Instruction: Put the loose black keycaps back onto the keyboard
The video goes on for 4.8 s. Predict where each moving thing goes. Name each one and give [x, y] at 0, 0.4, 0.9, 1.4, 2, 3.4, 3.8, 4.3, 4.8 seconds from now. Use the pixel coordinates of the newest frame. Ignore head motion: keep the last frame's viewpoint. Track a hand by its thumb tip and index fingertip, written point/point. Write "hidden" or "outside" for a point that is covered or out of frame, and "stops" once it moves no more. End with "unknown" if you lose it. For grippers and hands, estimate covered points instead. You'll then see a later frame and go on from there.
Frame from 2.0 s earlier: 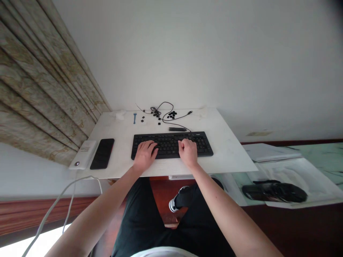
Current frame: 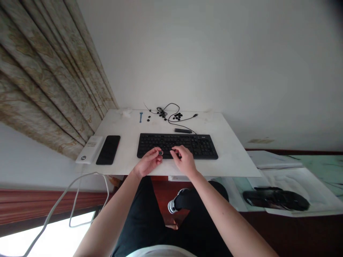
black keycap: [161, 153] [163, 155] [165, 144] [164, 146] [164, 145] hidden hidden hidden hidden
black keycap: [148, 120] [148, 120] [148, 120] [148, 120] [148, 120] hidden hidden [169, 134] [170, 147]
left hand: [160, 153]/[160, 151] [161, 152]/[161, 153] [158, 153]/[159, 147] [159, 153]/[159, 146] [159, 154]/[159, 147] [152, 123]/[153, 122] [152, 123]/[155, 123] [168, 135]/[167, 133] [169, 148]/[169, 145]
right hand: [172, 151]/[171, 150] [166, 155]/[165, 155] [165, 144]/[165, 145] [162, 148]/[164, 143] [162, 148]/[165, 144] [179, 143]/[181, 147] [179, 143]/[180, 147] [179, 144]/[181, 146] [173, 148]/[170, 147]

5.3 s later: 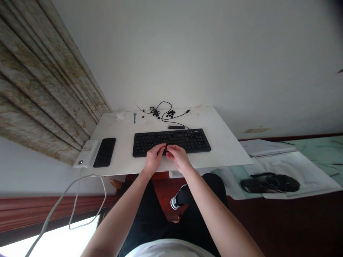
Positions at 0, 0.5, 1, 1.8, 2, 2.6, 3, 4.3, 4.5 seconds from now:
black keycap: [166, 148] [172, 144] [176, 145] [175, 146] [175, 146] [174, 149] [171, 144] [154, 136] [154, 136]
left hand: [163, 149]/[166, 145] [159, 149]/[160, 144] stops
right hand: [166, 147]/[168, 148] [171, 146]/[172, 143] [173, 147]/[173, 144] [173, 148]/[175, 146] [173, 148]/[175, 147] [174, 147]/[178, 147] [171, 143]/[173, 143] [154, 139]/[155, 137] [154, 139]/[155, 137]

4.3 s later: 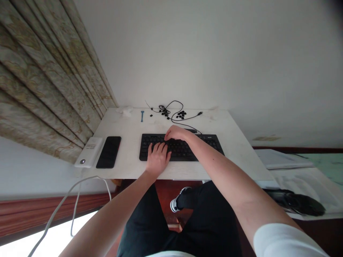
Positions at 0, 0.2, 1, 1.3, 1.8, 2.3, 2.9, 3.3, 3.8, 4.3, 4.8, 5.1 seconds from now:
black keycap: [151, 116] [151, 116] [151, 116] [151, 116] [151, 116] [152, 118] [154, 120] [165, 134] [169, 148] [181, 145] [174, 139] [167, 134]
left hand: [170, 153]/[169, 147] [170, 153]/[168, 147] [170, 153]/[169, 147] [170, 153]/[169, 146] [160, 130]/[159, 126] [156, 119]/[157, 117] [156, 122]/[159, 121] [164, 137]/[165, 133] [167, 150]/[167, 146] [167, 154]/[165, 152] [166, 154]/[164, 146] [165, 154]/[163, 145]
right hand: [164, 142]/[165, 140] [164, 142]/[165, 140] [165, 132]/[168, 132] [199, 136]/[200, 139] [189, 146]/[190, 148] [189, 145]/[189, 148] [189, 145]/[189, 147] [189, 146]/[190, 147] [171, 153]/[166, 146] [179, 148]/[180, 146] [172, 139]/[173, 138] [165, 134]/[166, 134]

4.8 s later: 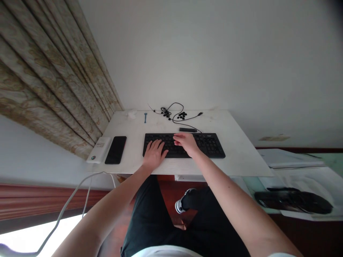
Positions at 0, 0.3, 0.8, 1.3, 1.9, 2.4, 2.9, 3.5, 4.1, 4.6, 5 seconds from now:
black keycap: [174, 137] [168, 133] [165, 135] [166, 136] [167, 135] [167, 135] [166, 135] [167, 136] hidden hidden hidden
left hand: [166, 151]/[165, 144] [166, 150]/[164, 143] [166, 150]/[164, 143] [166, 150]/[165, 143] [166, 150]/[165, 143] [166, 150]/[165, 143] [166, 150]/[165, 143] [166, 151]/[165, 143] [166, 150]/[165, 143] [166, 150]/[165, 143] [167, 126]/[167, 123]
right hand: [172, 137]/[173, 136] [166, 133]/[167, 133] [166, 136]/[166, 135] [166, 137]/[167, 136] [166, 137]/[167, 136] [166, 137]/[167, 135] [166, 137]/[167, 136] [166, 138]/[167, 135] [168, 135]/[168, 134] [192, 143]/[193, 144] [192, 143]/[194, 144]

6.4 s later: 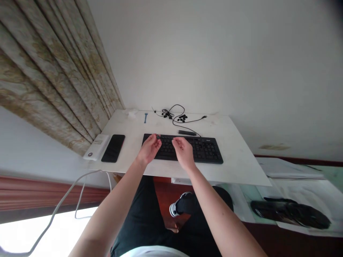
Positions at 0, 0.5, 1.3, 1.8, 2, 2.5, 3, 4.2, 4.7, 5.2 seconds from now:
black keycap: [158, 137] [162, 151] [159, 147] [156, 146] [156, 146] [157, 147] hidden hidden hidden hidden
black keyboard cable: [170, 112] [170, 112] [170, 112] [170, 112] [170, 112] [170, 112] [170, 112] [171, 112] [177, 111] [191, 106]
left hand: [155, 136]/[157, 137] [160, 153]/[161, 150] [150, 152]/[152, 145] [148, 150]/[147, 141] [146, 149]/[145, 140] [147, 149]/[145, 142] [158, 157]/[159, 149] [170, 118]/[166, 113] [174, 116]/[174, 112] [193, 108]/[191, 109]
right hand: [174, 141]/[173, 141] [161, 153]/[160, 153] [159, 149]/[159, 148] [156, 147]/[156, 147] [155, 148]/[157, 145] [156, 148]/[159, 147] [184, 143]/[188, 150] [188, 147]/[191, 153] [182, 136]/[182, 140] [180, 124]/[178, 126]

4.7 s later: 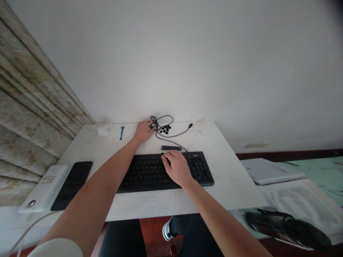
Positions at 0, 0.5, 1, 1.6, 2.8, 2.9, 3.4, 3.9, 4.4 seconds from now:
black keyboard cable: [158, 123] [172, 117] [164, 121] stops
bunch of loose black keycaps: [166, 129] [166, 129] [165, 130] [156, 131] [150, 128] [151, 129] [154, 128] [148, 131] [147, 129]
left hand: [154, 129]/[155, 124] [174, 120]/[172, 120] [169, 125]/[167, 122] [152, 134]/[152, 128] [150, 131]/[147, 125] [150, 131]/[148, 126] [155, 127]/[154, 126] [158, 115]/[158, 119] [144, 125]/[147, 125]
right hand: [163, 158]/[163, 162] [160, 140]/[159, 142] [163, 129]/[169, 124] [158, 133]/[156, 124] [153, 135]/[152, 133] [152, 134]/[153, 131] [158, 131]/[159, 127] [149, 127]/[155, 124] [144, 130]/[144, 125]

